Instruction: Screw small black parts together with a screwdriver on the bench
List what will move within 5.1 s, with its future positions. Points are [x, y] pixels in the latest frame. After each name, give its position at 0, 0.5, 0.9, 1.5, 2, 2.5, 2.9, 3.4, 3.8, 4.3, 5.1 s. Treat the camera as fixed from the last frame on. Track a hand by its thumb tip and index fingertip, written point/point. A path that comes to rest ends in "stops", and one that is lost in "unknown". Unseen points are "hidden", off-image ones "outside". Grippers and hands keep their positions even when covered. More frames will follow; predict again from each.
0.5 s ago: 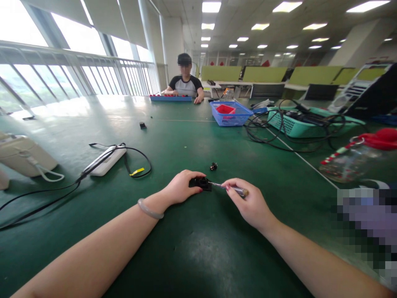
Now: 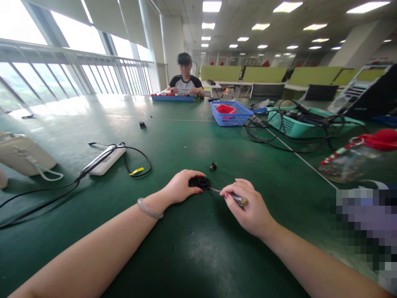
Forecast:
silver screwdriver: [230, 196] [221, 205] [227, 198] [239, 188] [231, 175] [228, 176] [231, 180] [232, 175] [236, 169] [234, 170] [237, 169]
black rectangular plastic frame: [197, 182] [197, 183] [198, 183] [199, 171] [190, 176] hidden hidden hidden hidden hidden [89, 207]
black square switch housing: [205, 185] [206, 186] [206, 186] [205, 186] [205, 186] [198, 181] [199, 183] [199, 184] hidden hidden [117, 190]
small black rocker cap: [213, 166] [213, 166] [213, 166] [213, 166] [212, 166] [208, 169] [203, 182] hidden hidden hidden [101, 175]
left hand: [202, 191]/[206, 176] [203, 193]/[207, 178] [203, 192]/[207, 178] [198, 177]/[200, 166] [195, 175]/[196, 173] [202, 183]/[204, 178] [204, 187]/[204, 169] [208, 188]/[209, 180] [192, 189]/[193, 182] [127, 177]/[130, 172] [110, 182]/[108, 170]
right hand: [227, 194]/[222, 197] [218, 206]/[213, 205] [224, 198]/[220, 199] [238, 191]/[231, 187] [231, 176]/[227, 172] [228, 178]/[223, 173] [237, 175]/[228, 176] [239, 170]/[232, 172] [241, 164]/[235, 166] [239, 166]/[233, 167] [245, 167]/[238, 167]

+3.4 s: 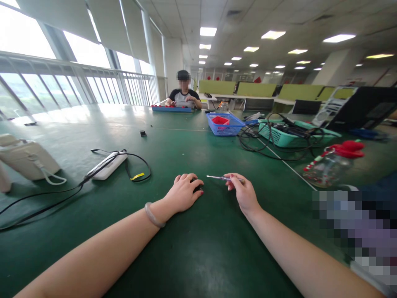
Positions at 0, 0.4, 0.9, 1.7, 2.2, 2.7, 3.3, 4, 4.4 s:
black rectangular plastic frame: hidden hidden hidden [99, 204] [99, 204] [99, 204] [99, 204] [99, 204] [104, 187]
black square switch housing: [196, 187] hidden hidden [120, 193] stops
small black rocker cap: hidden hidden hidden [108, 178] [112, 180] [116, 188] [117, 187] [122, 190] [122, 190]
left hand: [204, 191]/[205, 184] [189, 192]/[191, 186] [130, 180]/[132, 176] [116, 183]/[114, 173] [118, 187]/[116, 174] [117, 192]/[123, 182] [115, 191]/[121, 181] [121, 197]/[122, 178] [116, 187]/[114, 172]

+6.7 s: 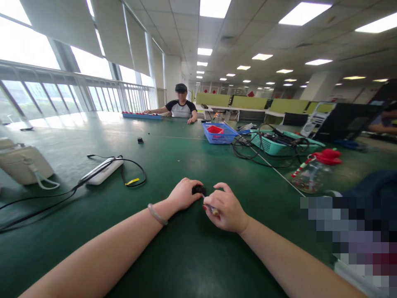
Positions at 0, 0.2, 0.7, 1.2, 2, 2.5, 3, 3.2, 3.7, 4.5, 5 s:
silver screwdriver: [210, 207] [212, 207] [211, 206] [212, 207] [212, 201] [209, 214] [213, 210] [214, 210] [214, 209] [210, 204] [214, 197]
right hand: [207, 206]/[205, 206] [207, 206]/[206, 206] [207, 207]/[206, 207] [208, 207]/[206, 208] [208, 201]/[205, 201] [202, 215]/[205, 214] [205, 207]/[207, 209] [205, 206]/[208, 209] [205, 206]/[208, 209] [204, 204]/[202, 202] [205, 198]/[210, 197]

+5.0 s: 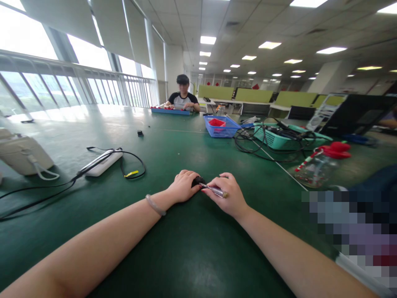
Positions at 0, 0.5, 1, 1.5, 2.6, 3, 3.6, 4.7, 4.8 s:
silver screwdriver: [213, 190] [213, 195] [213, 198] [209, 203] [210, 201] [212, 194] [218, 176] [223, 177] [225, 177]
right hand: [204, 190]/[209, 189] [203, 195]/[206, 196] [204, 195]/[207, 197] [200, 201]/[204, 203] [201, 198]/[206, 201] [203, 194]/[205, 196] [213, 179]/[211, 174] [223, 170]/[218, 177] [226, 170]/[220, 178]

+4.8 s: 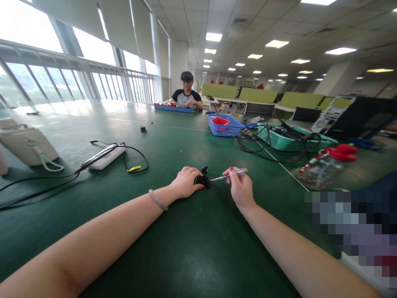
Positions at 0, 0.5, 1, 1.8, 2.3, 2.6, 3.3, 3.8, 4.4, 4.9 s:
silver screwdriver: [228, 175] [223, 179] [214, 186] [224, 177] [225, 177] [221, 178] [227, 174] [218, 174] [229, 175] [234, 174]
black rectangular plastic frame: [200, 180] [200, 181] [199, 180] [201, 176] [202, 174] [202, 175] [199, 168] hidden hidden hidden
small black rocker cap: [205, 170] [205, 170] [205, 170] [205, 170] [205, 170] [205, 170] [205, 170] [205, 170] [206, 178] hidden
left hand: [204, 187]/[203, 177] [204, 188]/[201, 176] [203, 188]/[201, 177] [206, 183]/[207, 172] [206, 177]/[209, 170] [205, 180]/[208, 170] [199, 170]/[203, 164] [196, 173]/[196, 174] [206, 183]/[204, 172] [211, 192]/[215, 179]
right hand: [229, 168]/[223, 176] [220, 177]/[218, 182] [211, 184]/[209, 188] [222, 174]/[218, 178] [222, 173]/[218, 177] [219, 176]/[216, 179] [224, 173]/[222, 174] [216, 176]/[213, 173] [234, 164]/[227, 175] [242, 162]/[234, 172]

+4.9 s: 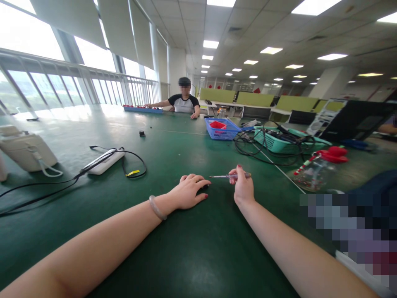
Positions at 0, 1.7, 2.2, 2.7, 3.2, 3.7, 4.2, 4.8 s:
black rectangular plastic frame: hidden [104, 192] [104, 192] [104, 192] [104, 192] [104, 192] [97, 186] hidden

